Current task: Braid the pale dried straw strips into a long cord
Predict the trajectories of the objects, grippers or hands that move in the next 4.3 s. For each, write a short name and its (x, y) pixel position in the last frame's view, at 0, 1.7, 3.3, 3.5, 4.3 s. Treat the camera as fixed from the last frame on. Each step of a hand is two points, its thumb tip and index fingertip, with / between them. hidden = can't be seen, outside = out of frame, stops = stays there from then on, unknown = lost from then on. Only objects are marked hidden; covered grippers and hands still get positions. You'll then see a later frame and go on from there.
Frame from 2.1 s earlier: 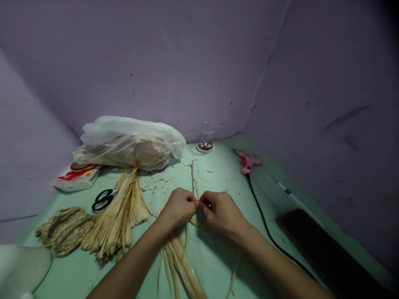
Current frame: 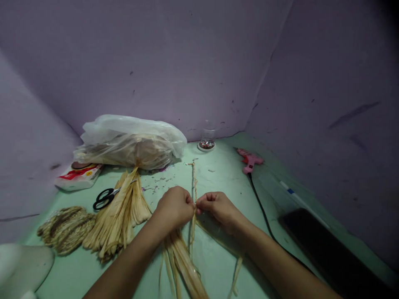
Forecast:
left hand: (194, 208)/(192, 212) (200, 210)/(199, 213) (197, 213)/(195, 216) (206, 235)/(208, 231) (203, 210)/(204, 216)
right hand: (199, 205)/(198, 208) (207, 213)/(207, 217) (200, 209)/(198, 211) (198, 209)/(198, 208) (197, 203)/(200, 209)

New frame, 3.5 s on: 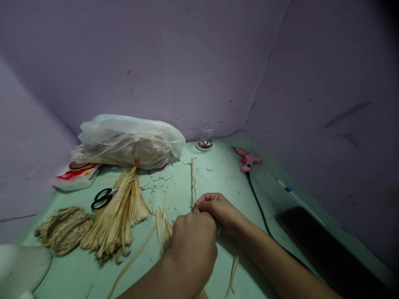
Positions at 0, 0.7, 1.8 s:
left hand: (204, 234)/(206, 229) (201, 209)/(203, 215) (196, 212)/(196, 217)
right hand: (197, 208)/(197, 207) (195, 202)/(198, 208) (202, 219)/(201, 219)

